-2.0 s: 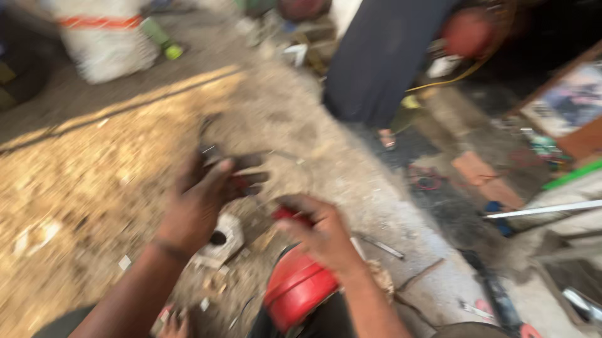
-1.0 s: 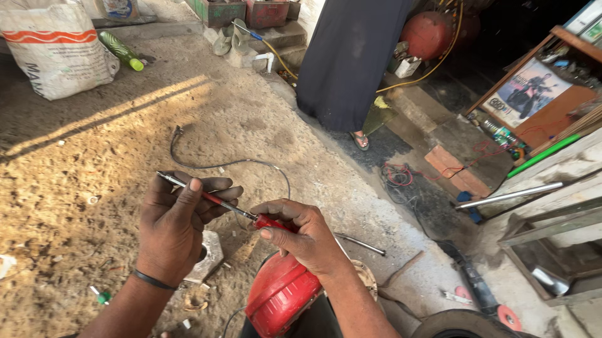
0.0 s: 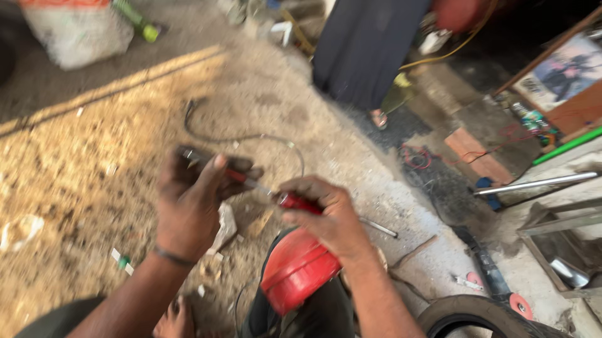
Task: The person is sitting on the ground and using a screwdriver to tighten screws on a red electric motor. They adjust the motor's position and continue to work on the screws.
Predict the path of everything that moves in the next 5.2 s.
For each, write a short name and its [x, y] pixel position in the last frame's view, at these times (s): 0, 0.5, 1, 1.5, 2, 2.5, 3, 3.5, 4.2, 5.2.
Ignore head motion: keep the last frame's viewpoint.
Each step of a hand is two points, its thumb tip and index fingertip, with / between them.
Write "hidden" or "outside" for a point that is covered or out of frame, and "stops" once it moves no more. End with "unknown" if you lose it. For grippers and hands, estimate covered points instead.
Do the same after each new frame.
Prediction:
red-handled screwdriver: [271, 194] [272, 196] [267, 200] [268, 202] [265, 202] [260, 209] [312, 169] [402, 285] [376, 291] [366, 266]
round red electric motor housing: [299, 269] [299, 269] [299, 269] [299, 269] [299, 269] [299, 269] [305, 268] [311, 247] [326, 249] [315, 248]
left hand: [218, 159]/[212, 156] [230, 166]/[224, 163] [214, 153]/[225, 175] [220, 153]/[216, 190] [238, 160]/[233, 193] [224, 155]/[227, 192] [316, 250]/[294, 193] [318, 243]/[308, 201] [338, 265]/[319, 211] [322, 228]/[311, 196]
right hand: [283, 221]/[282, 192] [284, 218]/[282, 193] [278, 218]/[273, 197] [272, 217]/[273, 194] [269, 214]/[267, 195] [260, 221]/[256, 198] [314, 181]/[315, 170] [414, 304]/[423, 282] [391, 314]/[393, 290] [372, 284]/[376, 258]

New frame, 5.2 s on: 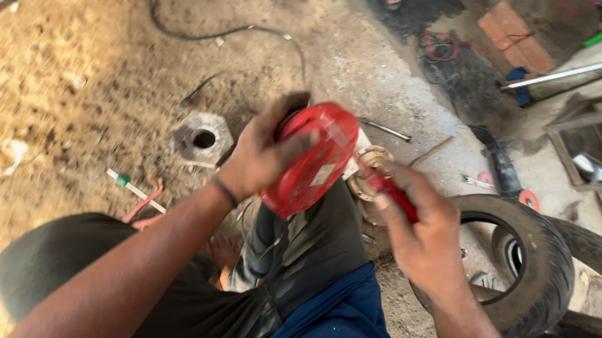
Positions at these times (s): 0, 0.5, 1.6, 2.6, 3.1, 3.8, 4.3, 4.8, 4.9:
red-handled screwdriver: [373, 177] [321, 138] [288, 54] [274, 122] [281, 111] [263, 118] [270, 132] [272, 62] [292, 30]
round red electric motor housing: [311, 160] [257, 154] [281, 196] [281, 196] [281, 196] [281, 196] [281, 196] [281, 196] [272, 171]
left hand: [319, 135]/[307, 95] [219, 60]/[286, 79] [223, 82]/[255, 94] outside [249, 112]/[251, 104] [231, 127]/[228, 113] [253, 142]/[239, 139] [196, 61]/[195, 35] [295, 174]/[289, 95]
right hand: [379, 195]/[385, 167] [322, 158]/[325, 133] [286, 87]/[282, 67] [270, 133]/[260, 98] [291, 126]/[276, 97] [276, 132]/[277, 115] [271, 151]/[274, 125] [280, 72]/[282, 69] [308, 45]/[304, 46]

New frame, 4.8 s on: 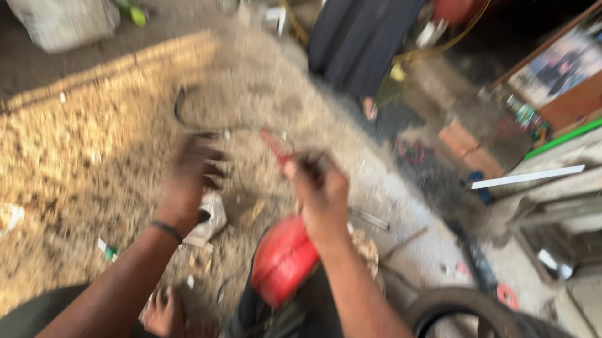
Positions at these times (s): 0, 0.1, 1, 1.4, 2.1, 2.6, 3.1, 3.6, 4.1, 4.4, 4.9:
red-handled screwdriver: [284, 160] [301, 139] [368, 288] [376, 290] [368, 270] [364, 271] [354, 250] [371, 250] [351, 280] [346, 280] [343, 282]
round red electric motor housing: [286, 260] [290, 245] [311, 234] [316, 233] [324, 232] [330, 230] [340, 232] [337, 229] [329, 221] [322, 217] [317, 217]
left hand: [223, 153]/[224, 134] [295, 250]/[293, 183] [326, 261]/[314, 199] [331, 262]/[318, 199] [331, 258]/[320, 199] [331, 256]/[321, 198] [333, 246]/[316, 191] [313, 219]/[302, 190] [268, 183]/[293, 186] stops
right hand: [290, 167]/[291, 165] [313, 151]/[309, 150] [378, 307]/[371, 277] [390, 310]/[380, 285] [373, 298]/[360, 275] [373, 290]/[365, 274] [364, 283]/[364, 264] [371, 271]/[372, 250] [352, 301]/[354, 277] [348, 303]/[350, 280] [344, 305]/[348, 281]

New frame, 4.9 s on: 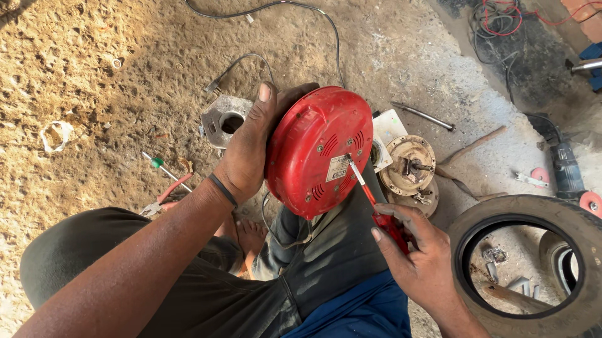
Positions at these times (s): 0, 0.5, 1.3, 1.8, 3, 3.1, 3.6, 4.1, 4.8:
red-handled screwdriver: [376, 208] [373, 210] [386, 220] [372, 205] [406, 190] [402, 196] [385, 182] [405, 199] [392, 186]
round red electric motor housing: [320, 152] [315, 152] [345, 146] [354, 145] [360, 143] [360, 144] [358, 143] [359, 145] [361, 148]
left hand: [263, 88]/[311, 91] [270, 94]/[307, 95] [351, 203]/[337, 89] [354, 194]/[348, 94] [362, 182]/[352, 91] [359, 183]/[351, 90] [368, 181]/[354, 90] stops
right hand: [375, 233]/[382, 208] [371, 235]/[378, 210] [391, 248]/[391, 214] [393, 246]/[378, 202] [418, 223]/[389, 195] [409, 232]/[387, 194] [410, 223]/[388, 193] [418, 225]/[405, 188] [420, 225]/[418, 201]

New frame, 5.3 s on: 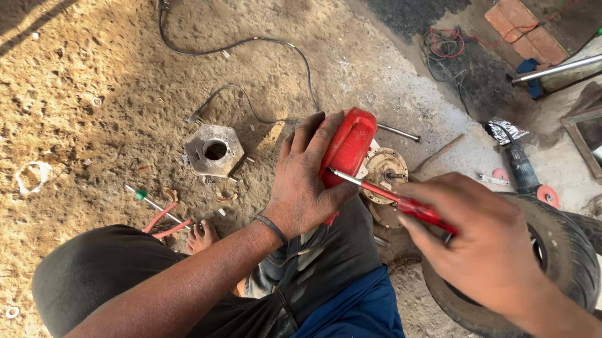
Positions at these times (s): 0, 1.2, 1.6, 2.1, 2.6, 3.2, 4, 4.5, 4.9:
red-handled screwdriver: [397, 199] [402, 187] [405, 191] [402, 190] [402, 188] [399, 190] [401, 186] [398, 187] [399, 193]
left hand: [358, 185]/[335, 111] [353, 180]/[326, 105] stops
right hand: [410, 220]/[408, 190] [438, 206]/[442, 183] [448, 207]/[445, 193] [443, 208]/[443, 192] [434, 199]/[457, 172] [430, 202]/[458, 180] [444, 190]/[432, 189] [440, 191]/[432, 193] [423, 216]/[448, 185]

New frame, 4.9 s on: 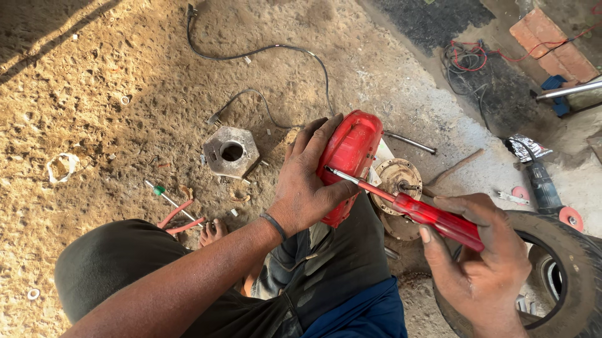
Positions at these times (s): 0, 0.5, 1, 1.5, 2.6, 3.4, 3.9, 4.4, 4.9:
red-handled screwdriver: [404, 204] [406, 203] [398, 205] [369, 206] [377, 188] [440, 208] [413, 244] [380, 230] [387, 234]
round red electric motor housing: [348, 162] [348, 163] [348, 163] [370, 169] [345, 169] [323, 164] [325, 171] [320, 166] [323, 166]
left hand: [360, 188]/[335, 116] [359, 188]/[334, 115] [358, 191]/[335, 116] [360, 209]/[364, 135] [341, 197]/[334, 120] [322, 187]/[300, 122] [320, 201]/[308, 123] [317, 200]/[296, 127] [323, 192]/[296, 118]
right hand: [427, 228]/[455, 199] [443, 213]/[462, 193] [416, 233]/[424, 202] [364, 206]/[373, 193] [358, 186]/[366, 186] [415, 214]/[415, 223] [398, 241]/[398, 242] [366, 230]/[369, 234] [377, 233]/[378, 235]

